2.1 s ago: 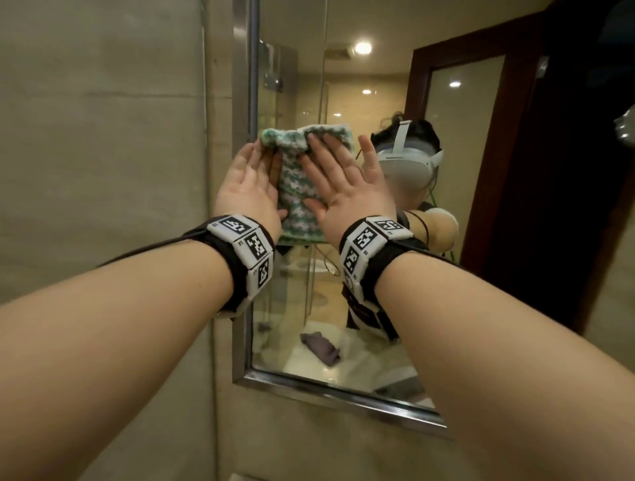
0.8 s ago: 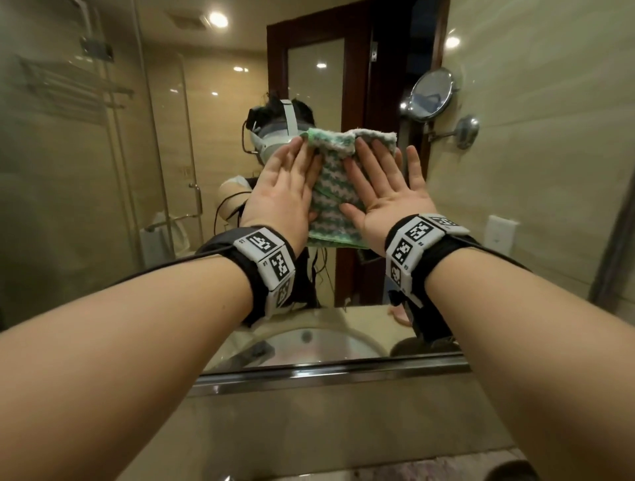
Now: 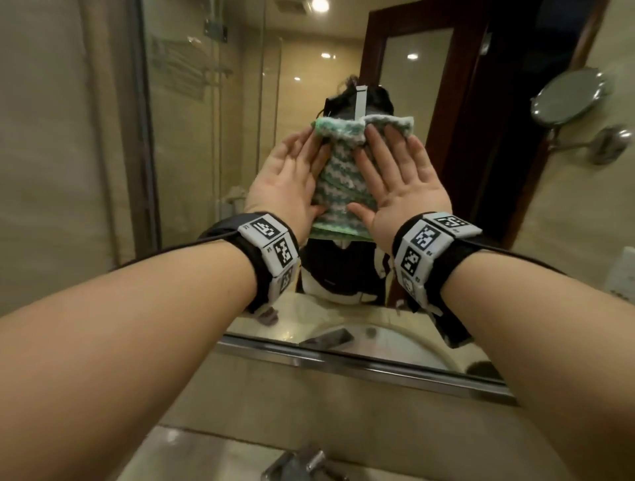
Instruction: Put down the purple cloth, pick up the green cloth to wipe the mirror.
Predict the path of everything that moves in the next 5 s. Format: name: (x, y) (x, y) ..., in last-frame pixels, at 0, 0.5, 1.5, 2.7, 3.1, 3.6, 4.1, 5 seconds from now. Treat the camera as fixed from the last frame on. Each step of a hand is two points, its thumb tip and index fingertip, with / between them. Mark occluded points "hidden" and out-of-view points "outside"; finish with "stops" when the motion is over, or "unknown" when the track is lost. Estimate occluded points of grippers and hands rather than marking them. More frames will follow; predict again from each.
green and white zigzag cloth: (353, 177) (208, 182) (270, 204) (470, 262) (371, 250) (229, 239) (189, 241) (381, 281)
left hand: (333, 195)/(325, 129) (202, 203)/(170, 143) (257, 225)/(238, 170) (442, 278)/(452, 221) (351, 269)/(351, 216) (223, 262)/(199, 211) (177, 266)/(163, 220) (352, 299)/(369, 253)
right hand: (345, 199)/(361, 134) (207, 203)/(201, 142) (269, 228)/(267, 171) (457, 281)/(487, 234) (364, 273)/(379, 223) (231, 261)/(228, 207) (186, 265)/(180, 213) (381, 309)/(386, 259)

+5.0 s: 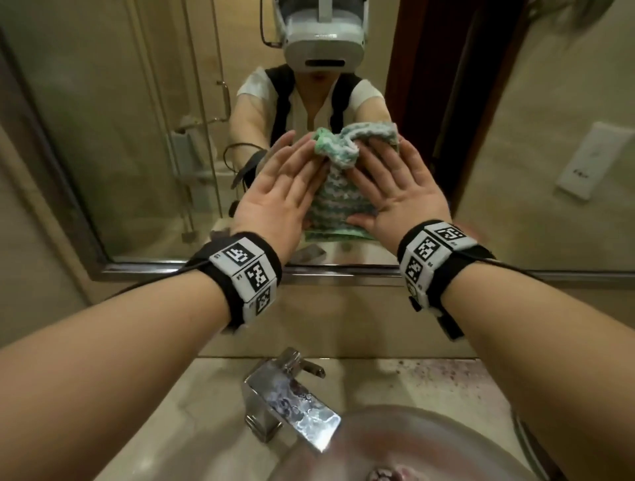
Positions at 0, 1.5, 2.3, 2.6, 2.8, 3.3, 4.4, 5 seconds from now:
green and white zigzag cloth: (344, 181) (350, 200) (139, 223) (137, 221) (145, 228) (158, 235) (290, 243) (347, 244)
left hand: (315, 204)/(325, 147) (307, 226)/(315, 178) (137, 266)/(89, 219) (131, 264)/(117, 219) (133, 269)/(139, 239) (147, 268)/(148, 249) (273, 265)/(277, 249) (330, 262)/(332, 244)
right hand: (347, 211)/(348, 156) (355, 236)/(357, 172) (168, 257)/(146, 196) (165, 251)/(140, 209) (165, 265)/(167, 258) (164, 268)/(156, 254) (305, 269)/(288, 260) (361, 272)/(344, 261)

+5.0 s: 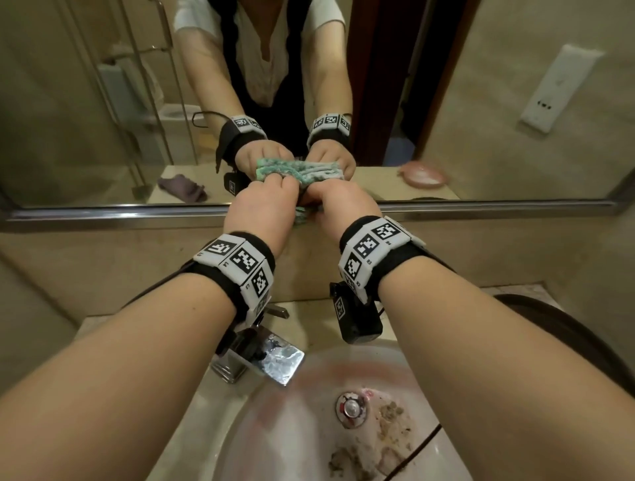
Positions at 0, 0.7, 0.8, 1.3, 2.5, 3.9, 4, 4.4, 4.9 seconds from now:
green and white zigzag cloth: (300, 180) (397, 180) (416, 180) (489, 179) (605, 182) (459, 151) (440, 148) (439, 147) (571, 133)
left hand: (282, 199)/(283, 180) (382, 196)/(382, 179) (403, 196)/(402, 177) (478, 200)/(474, 184) (589, 227)/(593, 200) (440, 188)/(454, 155) (421, 190)/(435, 155) (418, 196)/(430, 154) (545, 178)/(565, 140)
right hand: (316, 209)/(298, 199) (411, 210)/(388, 201) (429, 209)/(405, 201) (496, 208)/(475, 198) (597, 225)/(595, 198) (465, 188)/(451, 145) (452, 186)/(435, 142) (463, 177)/(439, 136) (587, 168)/(572, 121)

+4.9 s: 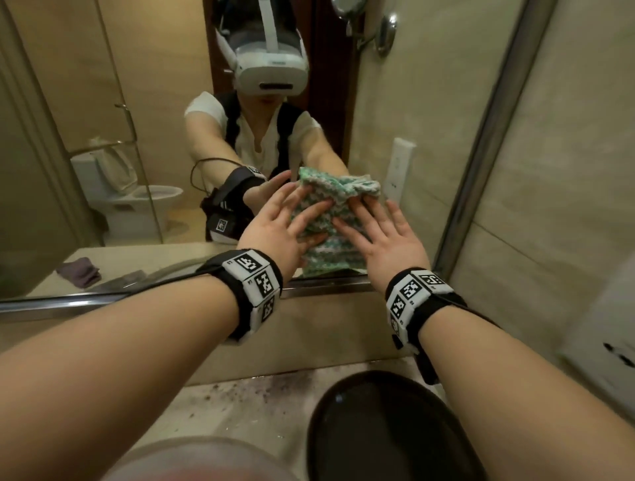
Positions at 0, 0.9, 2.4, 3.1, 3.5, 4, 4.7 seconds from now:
green and white zigzag cloth: (335, 218) (436, 202) (126, 181) (193, 175) (325, 159) (448, 144) (381, 128)
left hand: (316, 259)/(335, 224) (417, 243)/(428, 208) (104, 225)/(124, 190) (172, 219)/(191, 184) (302, 203)/(319, 168) (427, 188)/(438, 159) (358, 166)/(378, 125)
right hand: (363, 247)/(332, 209) (456, 235)/(433, 195) (162, 222)/(122, 176) (238, 215)/(188, 166) (357, 193)/(324, 152) (471, 181)/(447, 142) (420, 170)/(379, 124)

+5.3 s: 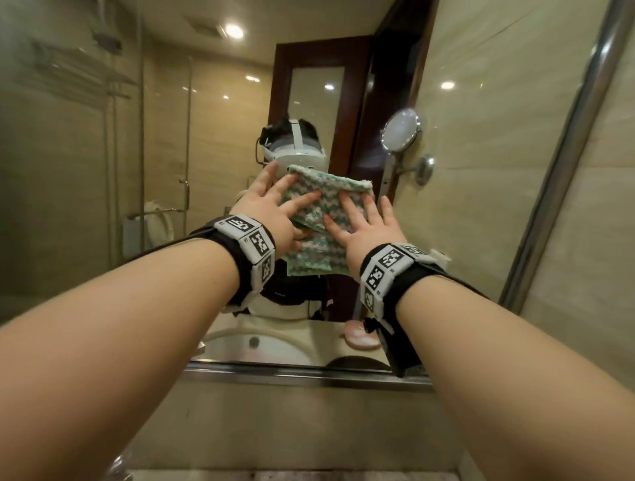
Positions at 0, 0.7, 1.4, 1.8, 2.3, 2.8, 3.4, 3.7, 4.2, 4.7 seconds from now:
green and white zigzag cloth: (325, 220) (260, 202) (361, 185) (480, 190) (525, 194) (440, 171) (320, 130) (269, 113) (254, 108) (339, 103)
left hand: (304, 247)/(314, 226) (236, 229)/(248, 214) (340, 211)/(351, 189) (465, 220)/(466, 192) (507, 219)/(514, 189) (424, 193)/(422, 178) (309, 153)/(311, 149) (258, 138)/(259, 144) (246, 136)/(248, 143) (333, 126)/(326, 138)
right hand: (349, 259)/(322, 214) (282, 243)/(258, 194) (383, 227)/(359, 175) (487, 222)/(477, 178) (537, 227)/(523, 184) (460, 207)/(438, 155) (344, 175)/(321, 112) (297, 160)/(270, 96) (283, 149)/(255, 90) (364, 142)/(339, 85)

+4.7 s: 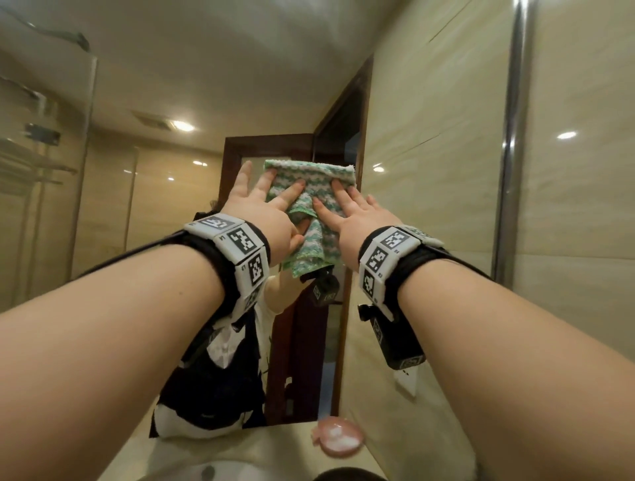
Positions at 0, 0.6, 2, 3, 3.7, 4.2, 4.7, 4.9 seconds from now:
green and white zigzag cloth: (313, 212) (443, 206) (467, 216) (291, 204) (404, 249) (517, 453) outside outside
left hand: (310, 236)/(300, 243) (447, 225)/(429, 212) (466, 233)/(457, 212) (268, 219)/(280, 203) (354, 237)/(375, 205) (449, 431)/(480, 383) outside outside
right hand: (339, 246)/(310, 196) (451, 239)/(439, 195) (478, 248)/(467, 201) (320, 187)/(309, 169) (437, 212)/(418, 200) (553, 392)/(531, 344) outside outside

